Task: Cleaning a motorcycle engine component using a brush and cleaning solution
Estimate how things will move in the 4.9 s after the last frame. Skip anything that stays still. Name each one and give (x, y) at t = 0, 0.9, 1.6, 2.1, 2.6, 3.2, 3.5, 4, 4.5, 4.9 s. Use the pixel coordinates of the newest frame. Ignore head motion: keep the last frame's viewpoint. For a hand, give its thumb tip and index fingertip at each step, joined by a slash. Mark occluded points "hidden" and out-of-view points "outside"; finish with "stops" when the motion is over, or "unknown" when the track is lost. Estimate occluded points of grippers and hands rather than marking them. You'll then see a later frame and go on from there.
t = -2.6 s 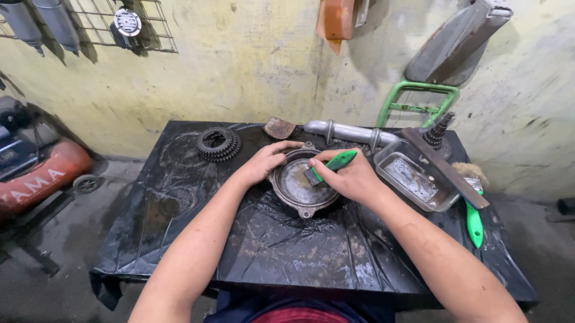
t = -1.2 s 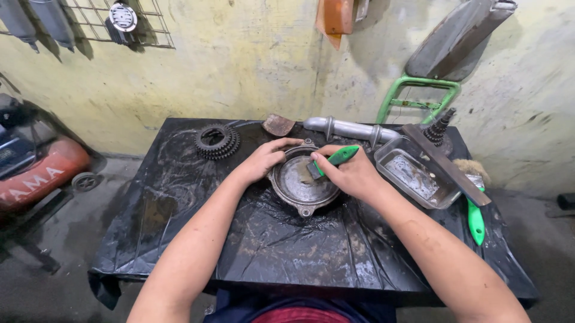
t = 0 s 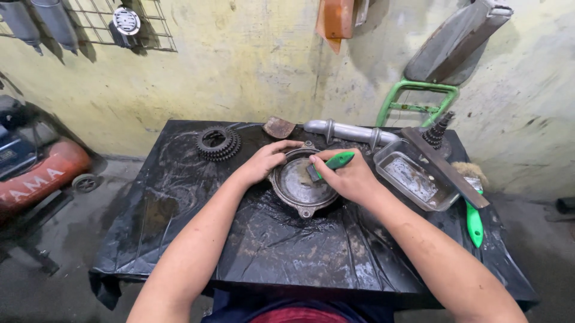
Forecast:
right hand: (315, 159)/(308, 163) (316, 158)/(312, 169) (318, 153)/(314, 160) (320, 158)/(317, 170) (317, 154)/(312, 160) (316, 157)/(313, 154) (318, 157)/(314, 156) (317, 157)/(316, 153) (323, 156)/(325, 160) (307, 165)/(304, 161)

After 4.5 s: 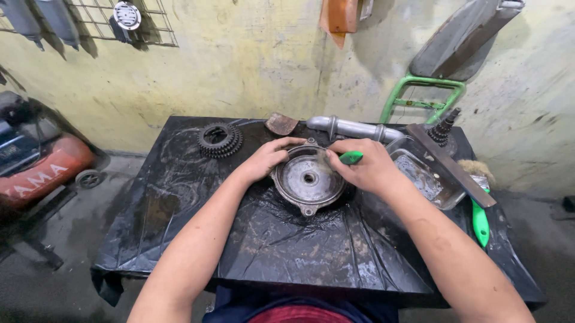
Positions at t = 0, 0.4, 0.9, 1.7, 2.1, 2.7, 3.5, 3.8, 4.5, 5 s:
green-handled paintbrush: (342, 159) (324, 164) (327, 161) (332, 171) (336, 168) (329, 175) (338, 165) (331, 172) stops
right hand: (327, 154)/(329, 158) (310, 162)/(307, 158) (315, 161)/(311, 155) (314, 169)/(313, 177) (320, 163)/(327, 171) (311, 171)/(310, 180) (325, 157)/(334, 163) (312, 167)/(314, 177) (318, 159)/(317, 160) (316, 162)/(313, 167)

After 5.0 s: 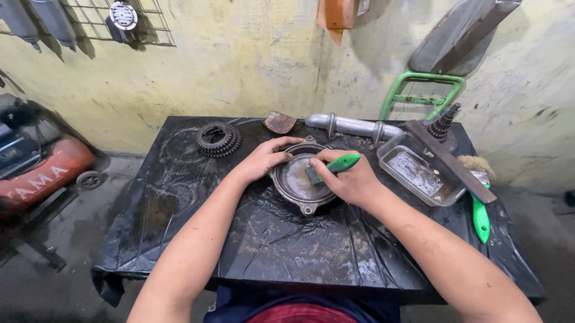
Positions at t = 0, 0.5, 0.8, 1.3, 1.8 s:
right hand: (313, 161)/(311, 166) (311, 164)/(308, 172) (311, 172)/(309, 166) (317, 160)/(314, 157) (308, 175)/(304, 166)

